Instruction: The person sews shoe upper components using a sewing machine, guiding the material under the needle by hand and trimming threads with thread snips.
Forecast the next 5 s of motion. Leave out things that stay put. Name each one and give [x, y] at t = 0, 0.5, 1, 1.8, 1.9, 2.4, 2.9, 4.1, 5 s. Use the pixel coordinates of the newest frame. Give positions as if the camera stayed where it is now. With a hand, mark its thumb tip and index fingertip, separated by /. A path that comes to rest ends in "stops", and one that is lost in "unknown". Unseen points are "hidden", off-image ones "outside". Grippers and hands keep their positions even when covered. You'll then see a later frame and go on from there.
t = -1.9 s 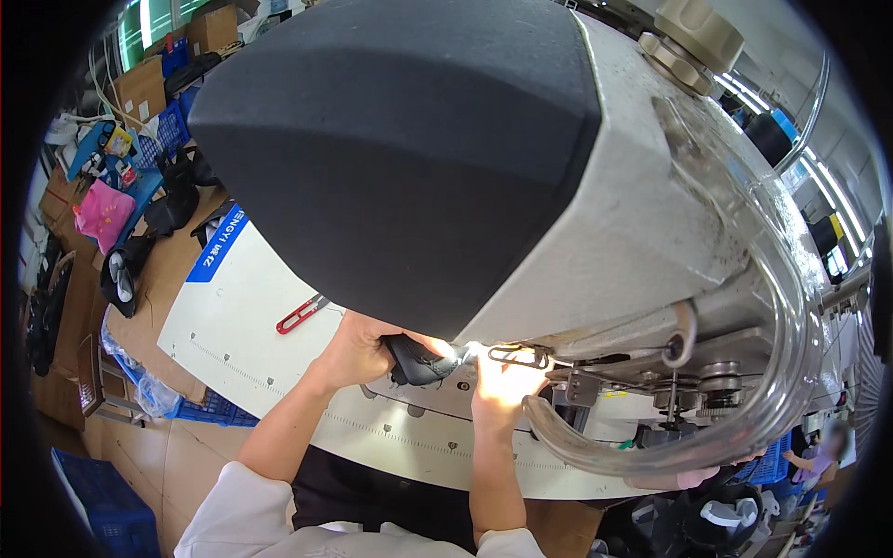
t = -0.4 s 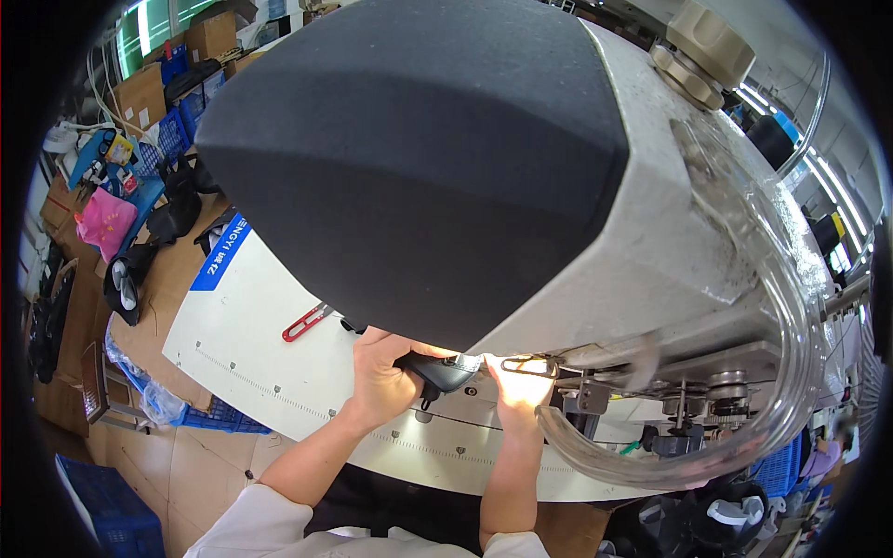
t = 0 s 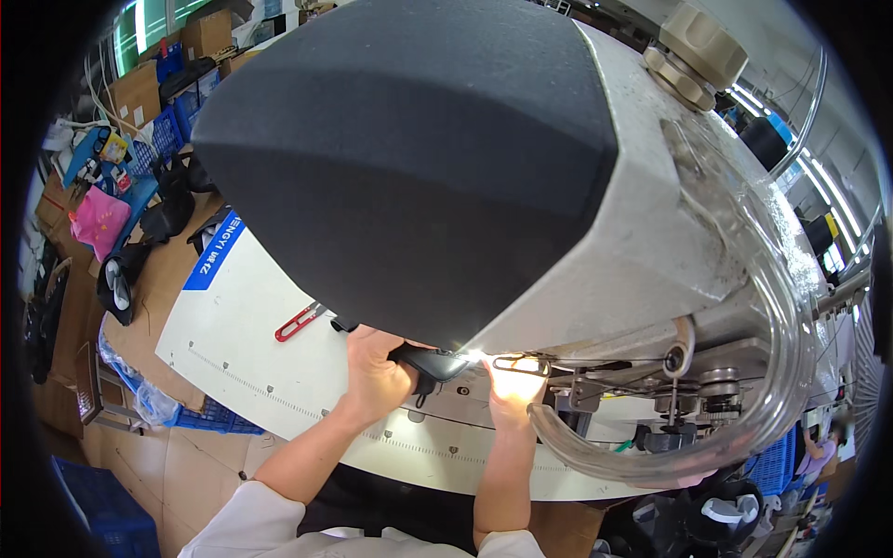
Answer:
black shoe upper with grey lining: [427, 365] [430, 368] [428, 388] [427, 379] [426, 378] [429, 367] [434, 357] [429, 357] [291, 319]
left hand: [417, 351]/[437, 338] [414, 348]/[430, 328] [425, 380]/[444, 374] [430, 361]/[439, 359] [428, 361]/[431, 353] [423, 349]/[439, 343] [420, 343]/[440, 335] [416, 349]/[434, 338] [203, 242]/[178, 189]
right hand: [481, 363]/[496, 367] [486, 358]/[503, 352] [489, 374]/[505, 368] [478, 374]/[496, 365] [477, 373]/[495, 365] [474, 369]/[492, 358] [476, 364]/[491, 352] [489, 358]/[505, 346] [316, 400]/[309, 384]

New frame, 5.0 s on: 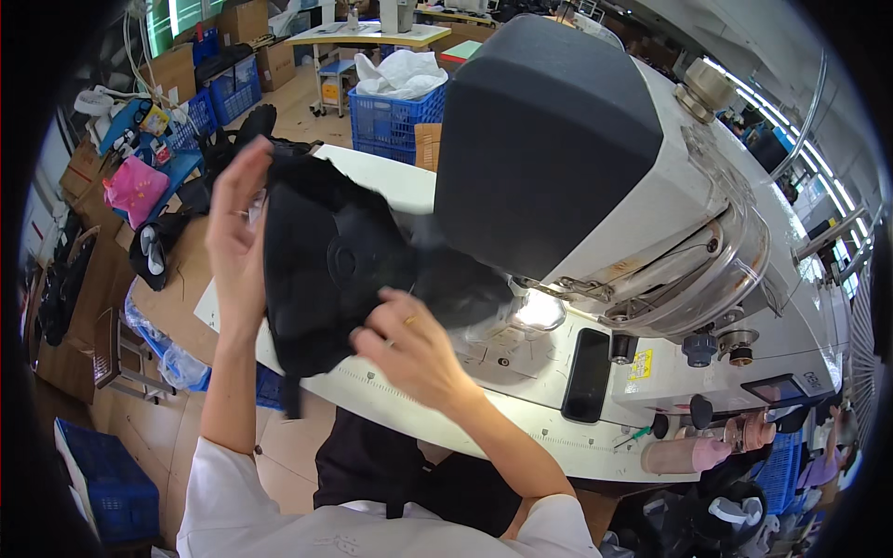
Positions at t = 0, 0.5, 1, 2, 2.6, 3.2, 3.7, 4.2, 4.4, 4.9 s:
black shoe upper with grey lining: [356, 272] [442, 404] [443, 387] [435, 379] [445, 376] [474, 378] [494, 412] [492, 423] stops
red thread snips: [352, 285] [352, 285] [352, 285] [352, 285] [352, 285] [352, 285] [355, 360] [371, 425] [369, 418] [388, 441]
left hand: [282, 193]/[259, 144] [463, 319]/[451, 313] [474, 287]/[484, 270] [468, 277]/[478, 258] [463, 269]/[472, 249] [420, 275]/[423, 248] [352, 369]/[360, 353] [371, 438]/[357, 421] [370, 436]/[356, 417] [383, 449]/[373, 434]
right hand: [363, 357]/[361, 338] [497, 368]/[492, 367] [501, 359]/[510, 340] [492, 363]/[498, 349] [509, 351]/[513, 339] [492, 384]/[510, 372] [445, 465]/[440, 455] [442, 467]/[435, 456] [441, 467]/[440, 454] [442, 479]/[439, 472]

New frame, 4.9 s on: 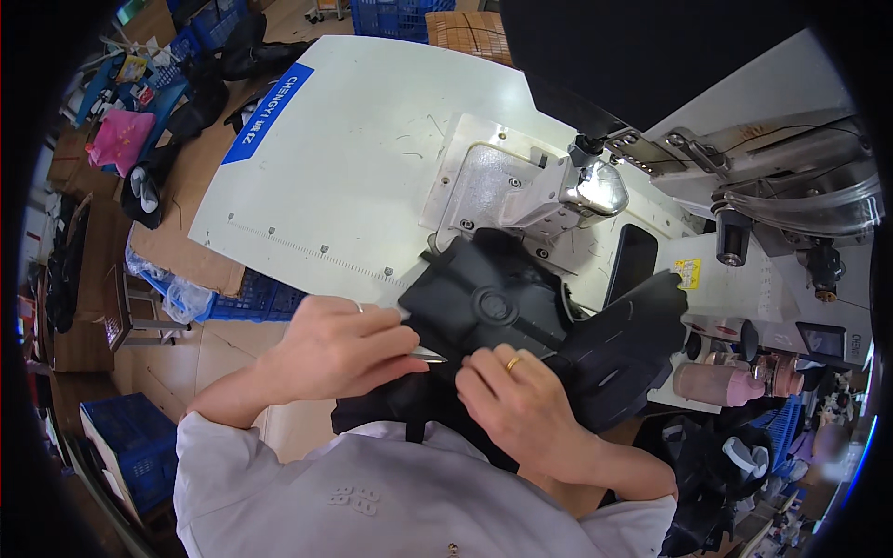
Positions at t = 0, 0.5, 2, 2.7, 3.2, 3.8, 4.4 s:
black shoe upper with grey lining: [537, 332] [521, 344] outside hidden hidden hidden hidden
black shoe upper with grey lining: [147, 188] [147, 188] [147, 188] [147, 188] [158, 180] [136, 176] [381, 317]
red thread snips: [419, 354] [458, 251] [294, 163] [305, 161] stops
left hand: [410, 361]/[398, 344] [457, 265]/[448, 243] [315, 184]/[312, 152] [227, 178]/[214, 165] [192, 204]/[176, 194] [109, 246]/[102, 259] [341, 103]/[395, 76]
right hand: [477, 395]/[475, 387] [480, 423]/[480, 416] [660, 538]/[671, 539] [363, 309]/[361, 272] [336, 289]/[303, 254] [299, 266]/[292, 238] [435, 262]/[451, 241]

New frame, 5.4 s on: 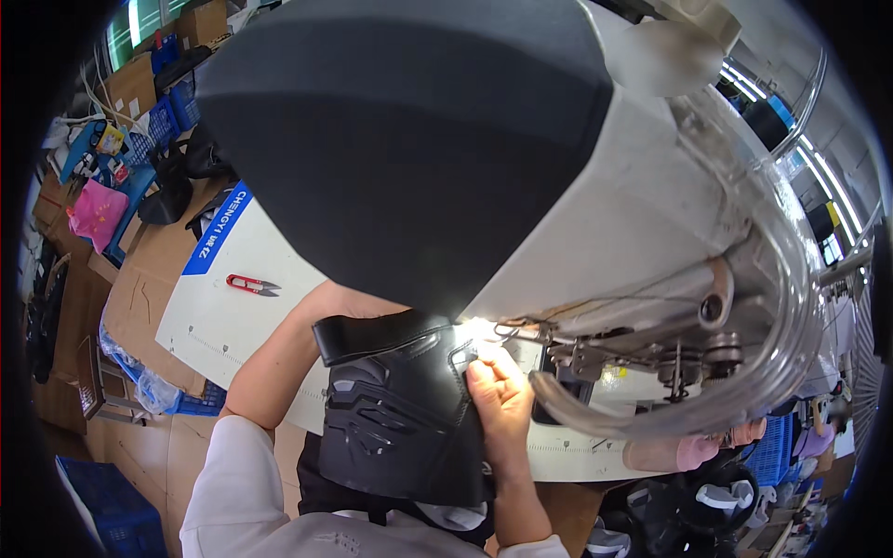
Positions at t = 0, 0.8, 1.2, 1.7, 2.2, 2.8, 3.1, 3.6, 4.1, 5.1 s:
black shoe upper with grey lining: [405, 416] [394, 406] [395, 402] [413, 403] [435, 406] [421, 390] [404, 383] [404, 381] [392, 376] [436, 384]
right hand: [471, 368]/[469, 354] [452, 375]/[455, 359] [457, 382]/[459, 374] [480, 368]/[481, 353] [499, 357]/[493, 336] [473, 361]/[488, 344] [457, 354]/[471, 351] [455, 380]/[482, 352] [450, 372]/[475, 350] [498, 368]/[503, 348]

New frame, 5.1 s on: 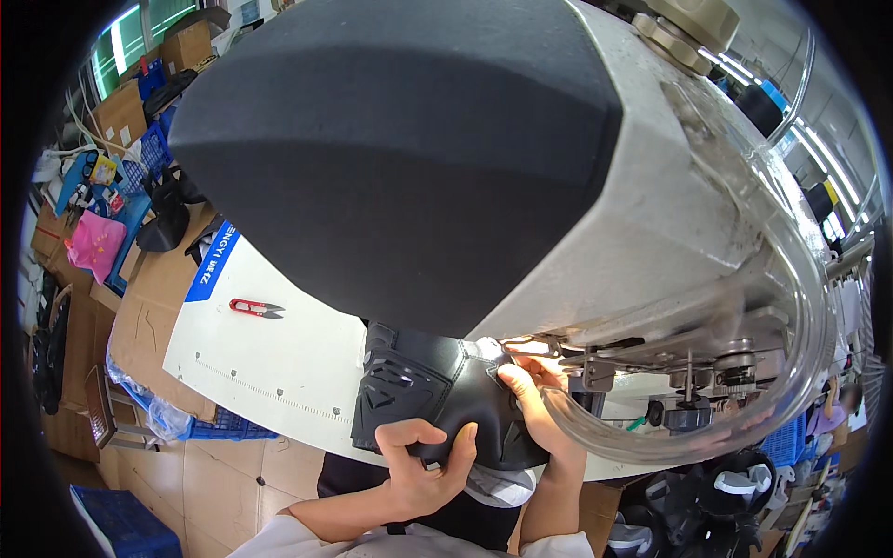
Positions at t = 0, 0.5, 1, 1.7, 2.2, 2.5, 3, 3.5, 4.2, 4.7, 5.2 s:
black shoe upper with grey lining: [444, 398] [415, 395] [402, 385] [406, 368] [390, 363] [390, 364] [393, 374] [388, 381] [428, 410] [420, 416] [429, 422]
left hand: [474, 438]/[433, 434] [424, 394]/[388, 379] [389, 342]/[382, 289] [414, 322]/[408, 295] [398, 308]/[404, 289] [406, 306]/[413, 285] [410, 307]/[410, 286] [393, 326]/[393, 302] [471, 363]/[432, 335] [446, 354]/[423, 329] [443, 344]/[429, 328]
right hand: [505, 375]/[509, 353] [480, 368]/[494, 351] [499, 367]/[499, 357] [529, 326]/[543, 323] [522, 338]/[541, 338] [529, 338]/[533, 343] [534, 338]/[530, 346] [517, 344]/[519, 341] [465, 399]/[477, 391] [457, 399]/[466, 393] [463, 396]/[472, 388]

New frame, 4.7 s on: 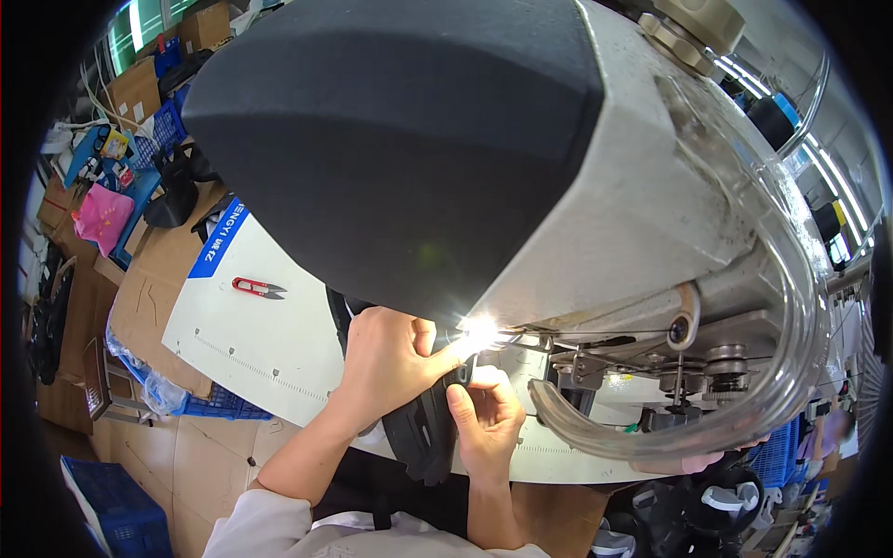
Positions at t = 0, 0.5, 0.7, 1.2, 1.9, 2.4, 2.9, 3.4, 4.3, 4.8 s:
black shoe upper with grey lining: [414, 405] [423, 412] [425, 411] [418, 396] [415, 361] [432, 401] [441, 409] [436, 401] [428, 380] [428, 368]
left hand: [444, 346]/[424, 319] [443, 335]/[430, 319] [439, 325]/[441, 319] [434, 312]/[441, 303] [489, 394]/[469, 393] [465, 360]/[433, 344] [452, 350]/[444, 328] [437, 325]/[436, 308] [435, 305]/[437, 305] [443, 447]/[443, 394]
right hand: [452, 391]/[461, 385] [458, 389]/[467, 381] [461, 384]/[470, 377] [460, 369]/[464, 367] [476, 412]/[458, 390] [451, 418]/[449, 416] [471, 411]/[454, 399] [469, 393]/[458, 381] [474, 372]/[445, 389] [476, 377]/[456, 372]

